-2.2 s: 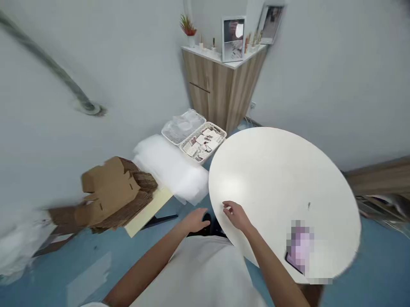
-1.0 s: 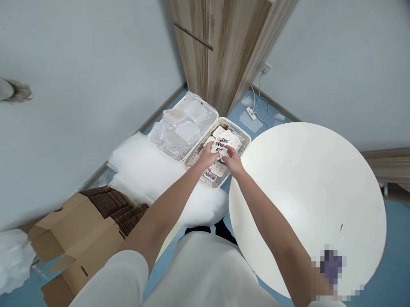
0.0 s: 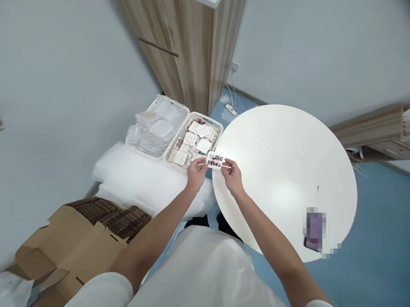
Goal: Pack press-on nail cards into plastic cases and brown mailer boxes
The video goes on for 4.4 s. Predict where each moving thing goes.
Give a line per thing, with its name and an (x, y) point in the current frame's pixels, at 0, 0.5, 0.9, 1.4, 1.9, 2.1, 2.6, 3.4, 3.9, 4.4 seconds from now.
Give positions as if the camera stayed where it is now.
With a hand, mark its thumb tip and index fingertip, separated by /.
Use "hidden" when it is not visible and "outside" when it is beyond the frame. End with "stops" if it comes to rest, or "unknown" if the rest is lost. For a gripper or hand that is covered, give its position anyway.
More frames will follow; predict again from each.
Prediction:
white card of dark press-on nails: (215, 160) (275, 222) (299, 239) (297, 238) (294, 239) (295, 239) (298, 233) (303, 236) (300, 237) (291, 235)
left hand: (207, 164)/(205, 159) (265, 221)/(259, 211) (291, 244)/(282, 228) (291, 238)/(285, 237) (293, 235)/(289, 233) (294, 234)/(290, 231) (289, 235)/(283, 234) (296, 234)/(289, 232) (296, 233)/(288, 234) (286, 244)/(283, 219)
right hand: (223, 168)/(225, 160) (293, 224)/(286, 214) (313, 242)/(304, 233) (298, 251)/(292, 240) (306, 244)/(297, 235) (306, 244)/(299, 234) (308, 240)/(302, 232) (315, 237)/(307, 231) (303, 250)/(305, 229) (293, 249)/(297, 226)

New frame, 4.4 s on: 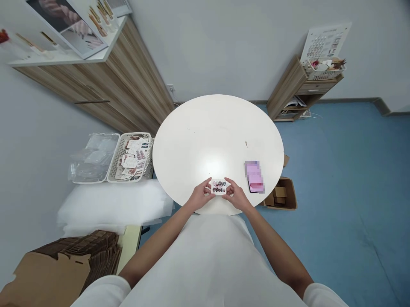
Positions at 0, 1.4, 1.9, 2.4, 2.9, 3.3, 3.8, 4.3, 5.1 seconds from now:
white card of dark press-on nails: (219, 187) (171, 173) (169, 167) stops
clear hinged plastic case: hidden hidden hidden hidden hidden hidden hidden (74, 174) (101, 175)
left hand: (216, 195)/(212, 178) (166, 181)/(166, 169) (163, 177)/(163, 164) (164, 179)/(162, 166) (163, 181)/(160, 168) (157, 202)/(159, 194) (112, 192)/(110, 188) (72, 177)/(73, 177) (92, 177)/(100, 174)
right hand: (224, 197)/(225, 178) (170, 174)/(174, 165) (169, 174)/(177, 162) (166, 177)/(175, 165) (166, 180)/(175, 165) (168, 184)/(175, 169) (125, 180)/(124, 174) (74, 174)/(72, 166) (104, 177)/(110, 171)

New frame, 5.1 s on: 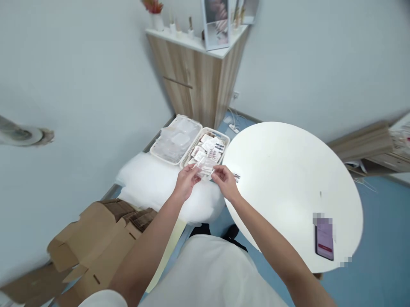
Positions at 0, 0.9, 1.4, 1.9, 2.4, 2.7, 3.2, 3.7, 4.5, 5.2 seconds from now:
clear hinged plastic case: (205, 170) (317, 255) (316, 251) (304, 243) (322, 242) (314, 237) (328, 250) (339, 255) (322, 252) (299, 236)
left hand: (198, 168)/(198, 165) (310, 254)/(299, 237) (314, 249)/(309, 240) (301, 236)/(303, 240) (321, 255)/(307, 219) (313, 254)/(308, 220) (331, 270)/(322, 232) (347, 279)/(331, 237) (317, 252)/(306, 243) (292, 242)/(286, 230)
right hand: (213, 175)/(214, 169) (334, 266)/(327, 252) (322, 257)/(313, 239) (303, 261)/(318, 235) (322, 258)/(325, 243) (317, 256)/(319, 240) (332, 270)/(336, 255) (342, 275)/(348, 263) (349, 244)/(329, 237) (315, 247)/(306, 235)

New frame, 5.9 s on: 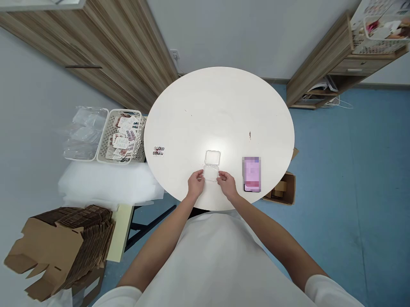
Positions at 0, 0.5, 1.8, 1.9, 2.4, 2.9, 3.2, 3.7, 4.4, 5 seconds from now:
white card of dark press-on nails: (158, 151) (158, 151) (157, 150) (157, 151) (158, 151) (163, 160) (185, 173) (210, 176) (210, 171) (210, 171)
left hand: (203, 179)/(203, 171) (204, 182)/(201, 173) (156, 157)/(153, 143) (157, 157)/(155, 144) (156, 157)/(156, 146) (162, 167)/(163, 153) (182, 180)/(182, 165) (205, 184)/(208, 169) (205, 180)/(206, 164) (204, 176)/(206, 169)
right hand: (218, 178)/(219, 172) (220, 184)/(221, 172) (165, 158)/(166, 145) (164, 157)/(165, 144) (166, 158)/(165, 145) (168, 168)/(172, 150) (189, 182)/(194, 163) (215, 185)/(216, 169) (216, 182)/(217, 165) (218, 180)/(216, 168)

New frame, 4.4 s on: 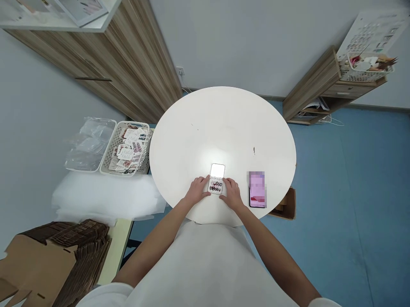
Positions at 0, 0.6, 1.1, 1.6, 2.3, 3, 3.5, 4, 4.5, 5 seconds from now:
white card of dark press-on nails: (216, 185) (216, 185) (207, 195) (201, 213) (202, 216) (215, 205) (219, 205) (218, 203) (194, 201) (160, 177)
clear hinged plastic case: (216, 184) (216, 184) (207, 193) (202, 208) (204, 211) (215, 202) (219, 202) (217, 201) (195, 200) (163, 177)
left hand: (211, 194)/(211, 178) (209, 190)/(211, 183) (199, 195)/(199, 189) (191, 211)/(195, 200) (192, 209)/(195, 204) (206, 208)/(207, 199) (213, 212)/(211, 202) (212, 221)/(207, 190) (190, 215)/(191, 196) (157, 187)/(159, 170)
right hand: (222, 196)/(222, 179) (223, 194)/(221, 181) (211, 204)/(215, 188) (213, 200)/(215, 188) (217, 215)/(215, 206) (224, 215)/(225, 205) (228, 211)/(230, 205) (226, 209)/(227, 202) (200, 209)/(206, 190) (169, 187)/(167, 175)

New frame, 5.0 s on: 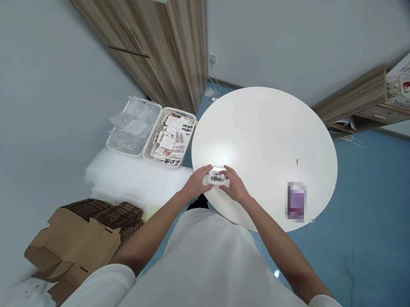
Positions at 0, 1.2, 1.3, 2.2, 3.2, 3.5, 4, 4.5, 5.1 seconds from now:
white card of dark press-on nails: (217, 177) (204, 151) stops
clear hinged plastic case: (217, 176) (204, 151) stops
left hand: (214, 186)/(215, 169) (202, 163)/(198, 151) (202, 162)/(199, 151) (203, 169)/(197, 155) (192, 195)/(182, 189) (181, 194)/(171, 187) (178, 196)/(169, 188) (164, 192)/(154, 186) (155, 188)/(148, 181)
right hand: (221, 187)/(219, 174) (205, 163)/(211, 153) (205, 163)/(211, 153) (208, 172)/(215, 160) (201, 197)/(197, 187) (186, 197)/(181, 186) (183, 195)/(179, 184) (173, 189)/(169, 181) (161, 190)/(157, 180)

